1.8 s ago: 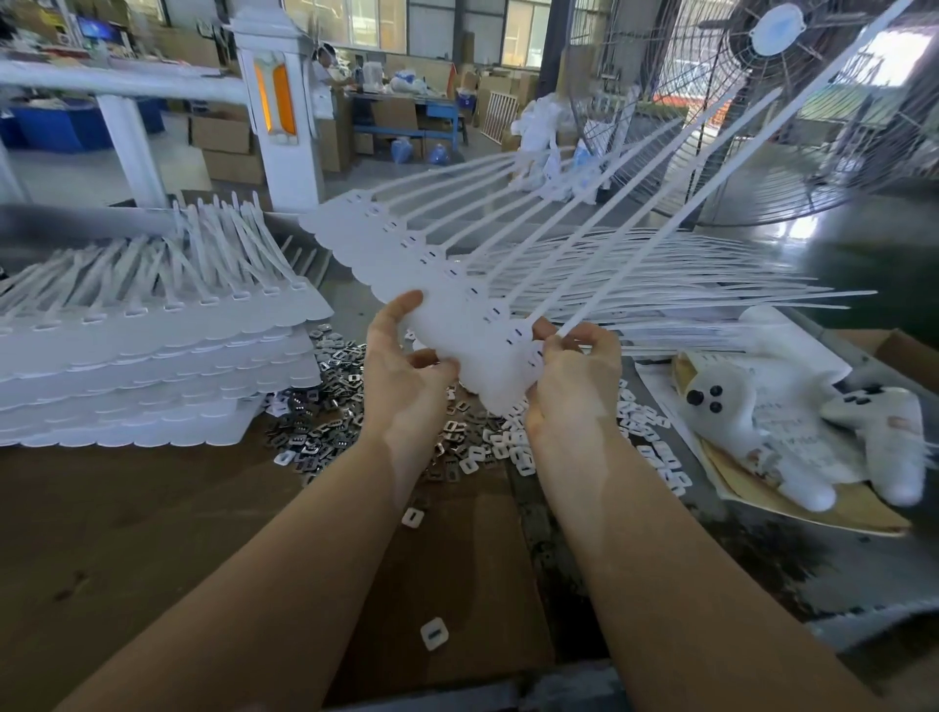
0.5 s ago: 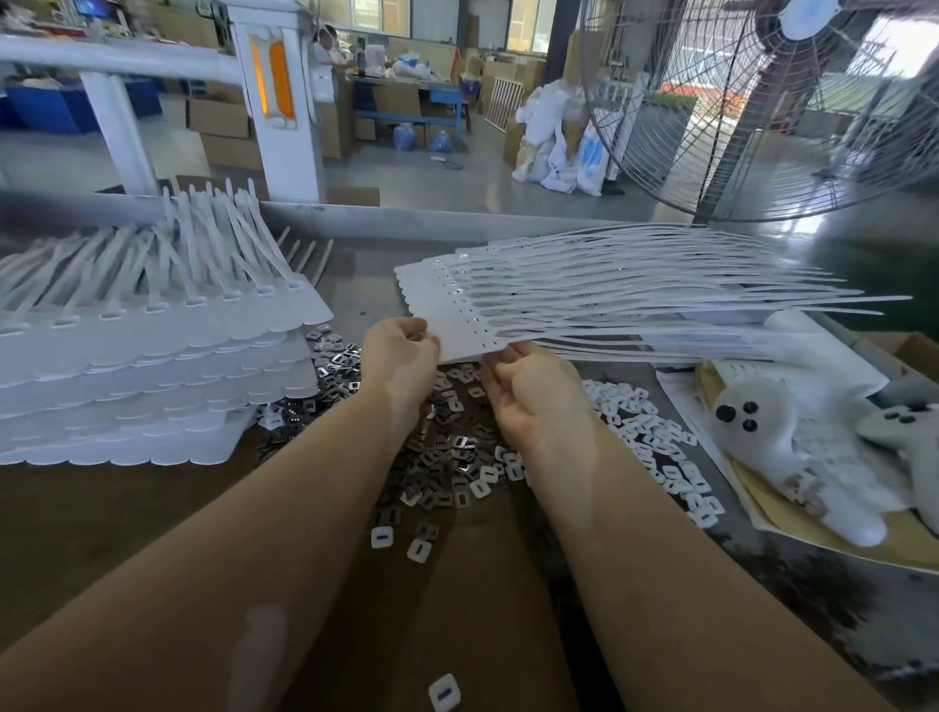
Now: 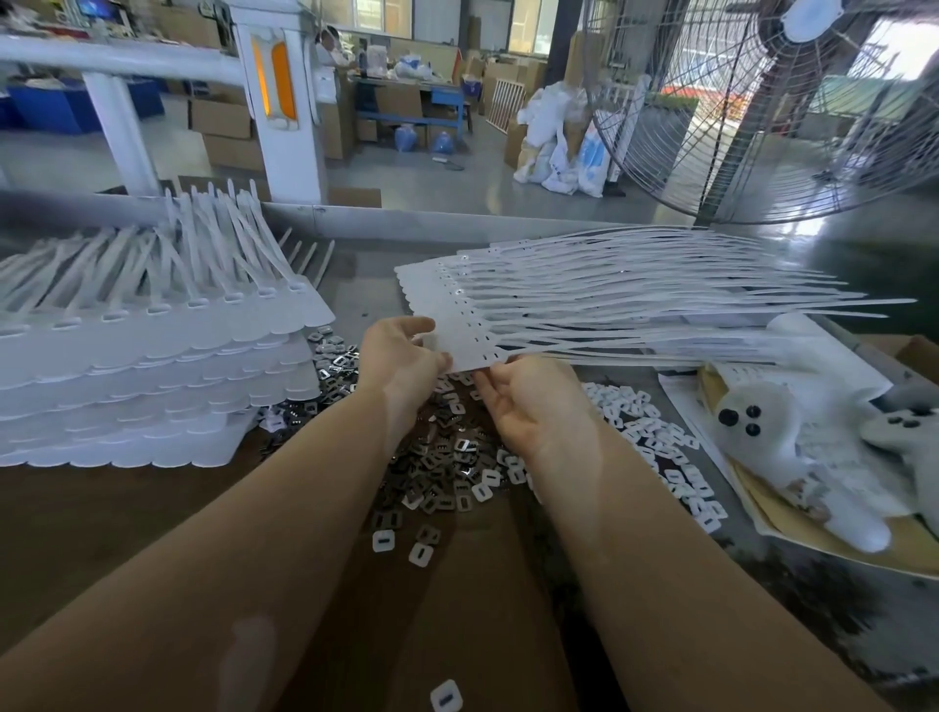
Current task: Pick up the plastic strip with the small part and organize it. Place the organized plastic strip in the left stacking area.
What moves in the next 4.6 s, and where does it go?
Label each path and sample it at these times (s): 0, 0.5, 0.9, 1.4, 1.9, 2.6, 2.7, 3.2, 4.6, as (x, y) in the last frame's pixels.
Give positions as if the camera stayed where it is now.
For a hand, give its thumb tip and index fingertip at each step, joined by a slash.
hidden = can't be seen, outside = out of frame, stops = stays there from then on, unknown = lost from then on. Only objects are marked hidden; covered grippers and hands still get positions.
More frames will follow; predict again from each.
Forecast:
white plastic seal tie strip: (147, 304) (147, 304) (142, 303) (157, 330) (215, 371) (449, 327) (480, 338) (488, 367) (480, 369)
left hand: (448, 359)/(433, 323) (419, 337)/(403, 309) (342, 320)/(343, 266) (413, 289)/(394, 261) (525, 372)/(521, 405) (533, 402)/(511, 343) (512, 410)/(489, 332) (490, 412)/(468, 365) (474, 431)/(471, 358)
right hand: (483, 376)/(480, 342) (481, 378)/(485, 347) (491, 391)/(487, 350) (465, 386)/(456, 357) (488, 329)/(456, 370) (585, 361)/(585, 339) (608, 370)/(604, 352) (611, 393)/(613, 356) (501, 391)/(477, 371)

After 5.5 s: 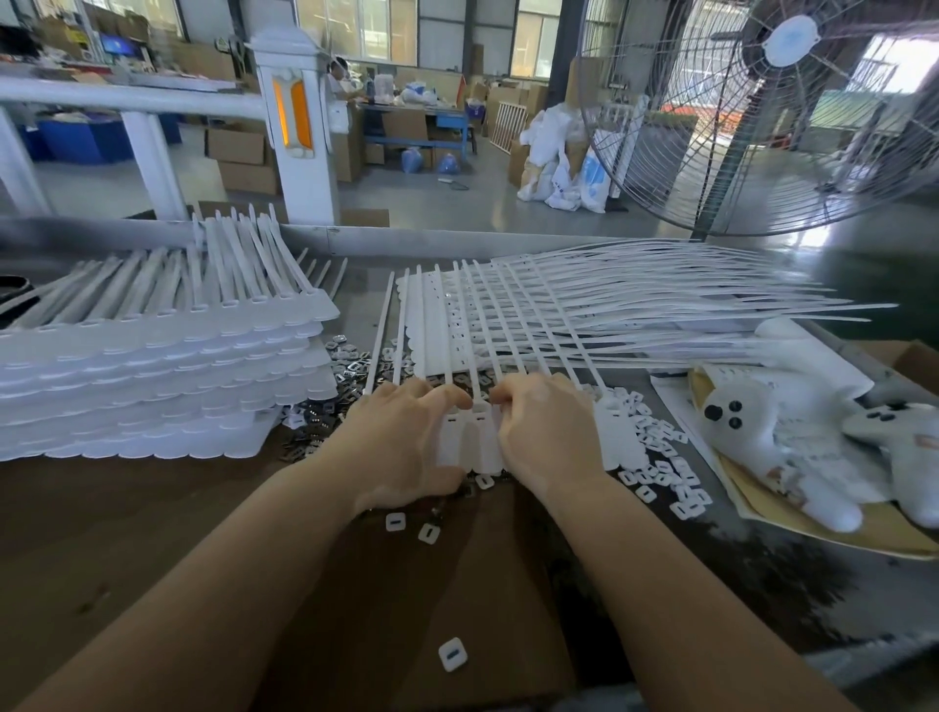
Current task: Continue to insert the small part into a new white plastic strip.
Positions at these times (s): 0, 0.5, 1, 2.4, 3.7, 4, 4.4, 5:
white plastic seal tie strip: (489, 385) (490, 384) (489, 384) (475, 391) (470, 374) stops
small metal locking insert: hidden hidden hidden (365, 392) (430, 400) (430, 397) (428, 397) (374, 410)
left hand: (468, 466)/(476, 385) (473, 471)/(483, 459) (463, 446)/(468, 446) (365, 396)/(371, 379) (424, 395)/(430, 397) (431, 399)/(436, 397) (424, 399)/(430, 394) (364, 396)/(378, 402)
right hand: (508, 389)/(492, 389) (508, 398)/(493, 395) (511, 396)/(494, 395) (497, 398)/(495, 399) (432, 406)/(427, 391) (429, 403)/(425, 390) (437, 402)/(439, 392) (445, 410)/(441, 407)

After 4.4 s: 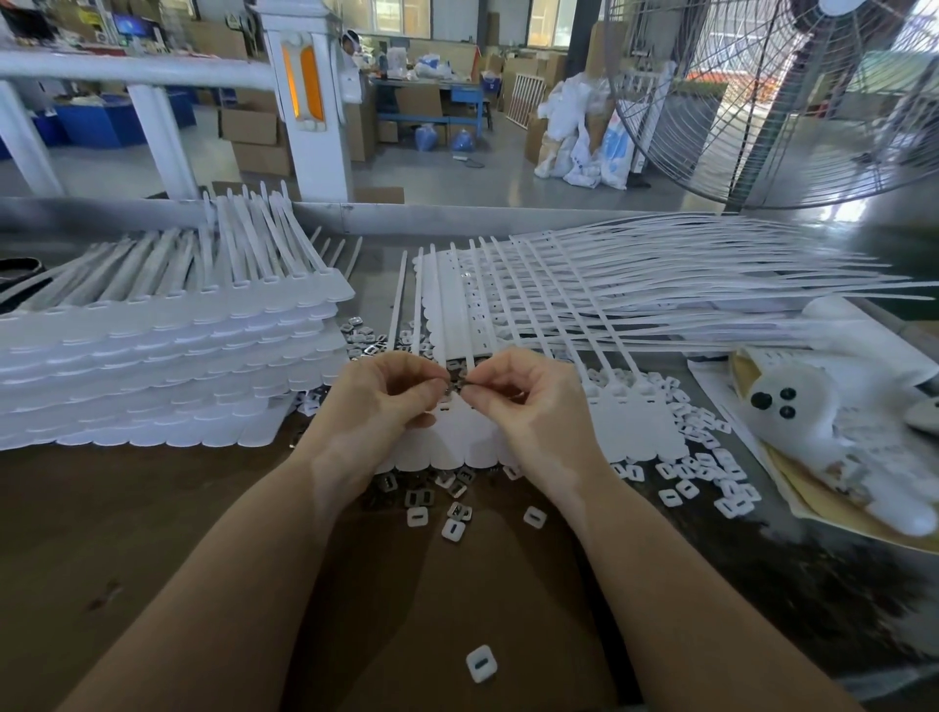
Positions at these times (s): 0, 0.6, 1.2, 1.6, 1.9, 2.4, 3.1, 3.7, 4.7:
small metal locking insert: (450, 383) (393, 396) (396, 391) hidden hidden hidden hidden hidden hidden
small metal locking insert: (461, 380) (467, 395) (463, 399) (460, 401) (449, 399) (414, 396) stops
left hand: (445, 385)/(452, 380) (382, 382)/(396, 388) (394, 380)/(404, 377) (459, 404)/(465, 400) (448, 389)/(451, 394) (415, 384)/(412, 389) (389, 390)/(412, 385) (386, 387)/(422, 393) (358, 389)/(392, 394)
right hand: (459, 389)/(462, 379) (468, 398)/(464, 394) (464, 402)/(460, 398) (459, 407)/(456, 402) (454, 407)/(456, 400) (489, 386)/(488, 388) (489, 391)/(483, 388) stops

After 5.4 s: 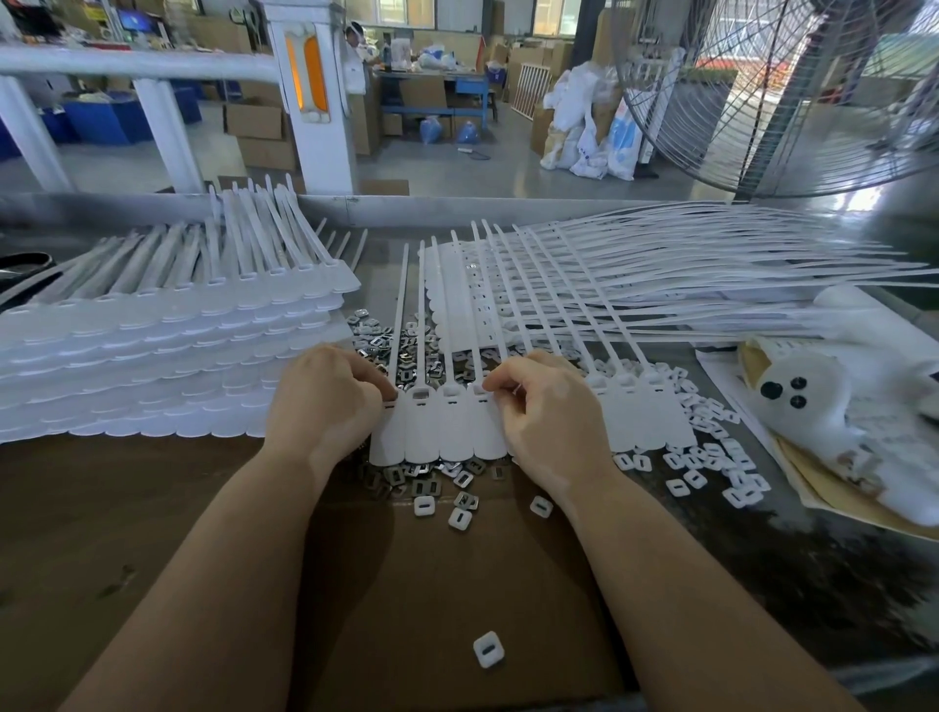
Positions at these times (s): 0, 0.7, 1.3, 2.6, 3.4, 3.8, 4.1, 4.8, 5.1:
left hand: (347, 390)/(398, 390) (396, 382)/(395, 383) (383, 366)/(399, 357) (387, 389)/(395, 384) (381, 380)/(399, 376) (388, 380)/(395, 380) (396, 387)/(394, 377) (396, 391)/(398, 382) (395, 389)/(402, 383)

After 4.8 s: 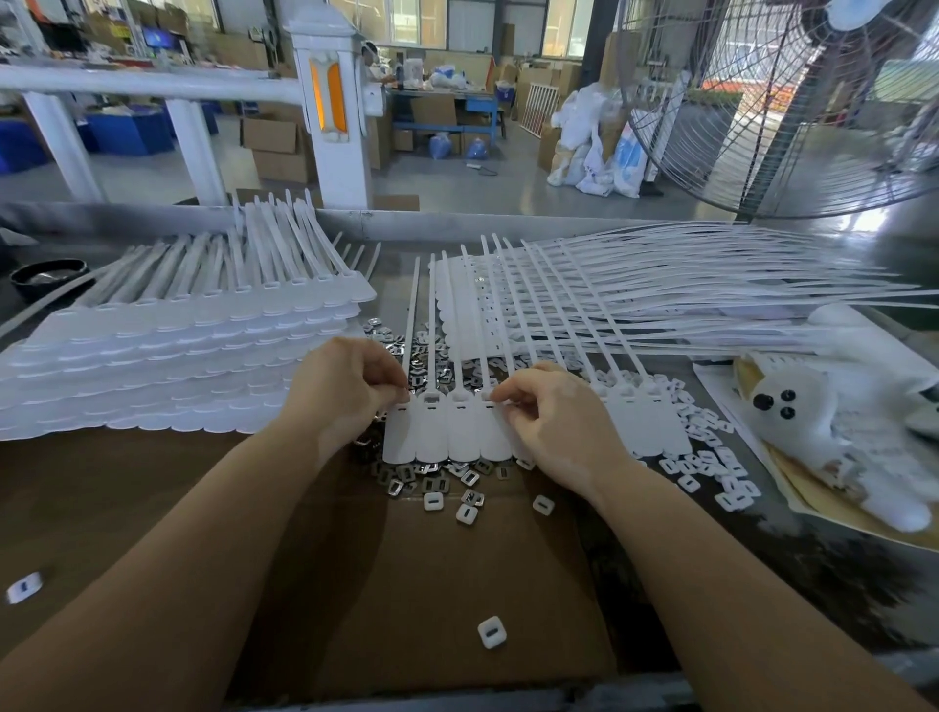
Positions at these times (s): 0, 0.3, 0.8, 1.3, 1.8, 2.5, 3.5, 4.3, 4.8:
left hand: (407, 395)/(410, 385) (406, 392)/(413, 387) (402, 387)/(409, 386) (487, 458)/(504, 459) (502, 454)/(513, 456) (450, 372)/(458, 382) (453, 366)/(462, 371) (463, 395)/(474, 391) (472, 374)/(484, 379)
right hand: (508, 397)/(488, 396) (505, 398)/(487, 396) (505, 397)/(487, 395) (503, 398)/(488, 395) (500, 398)/(488, 396) (501, 397)/(488, 394) (512, 381)/(496, 376) stops

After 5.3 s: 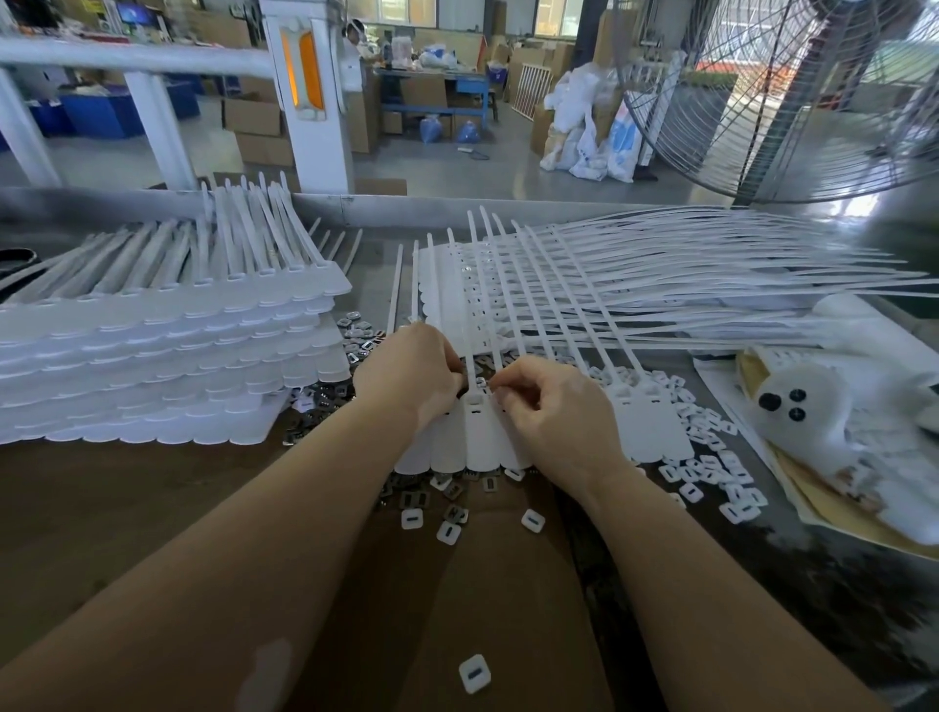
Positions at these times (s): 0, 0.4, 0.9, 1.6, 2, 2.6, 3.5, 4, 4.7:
small metal locking insert: hidden (456, 358) (457, 351) (476, 395) stops
left hand: (457, 373)/(465, 380) (458, 349)/(461, 350) (450, 346)/(462, 341) (485, 391)/(478, 394) (487, 397)/(476, 392) (463, 355)/(468, 355) (425, 360)/(431, 372) (427, 357)/(433, 364) (471, 348)/(474, 345)

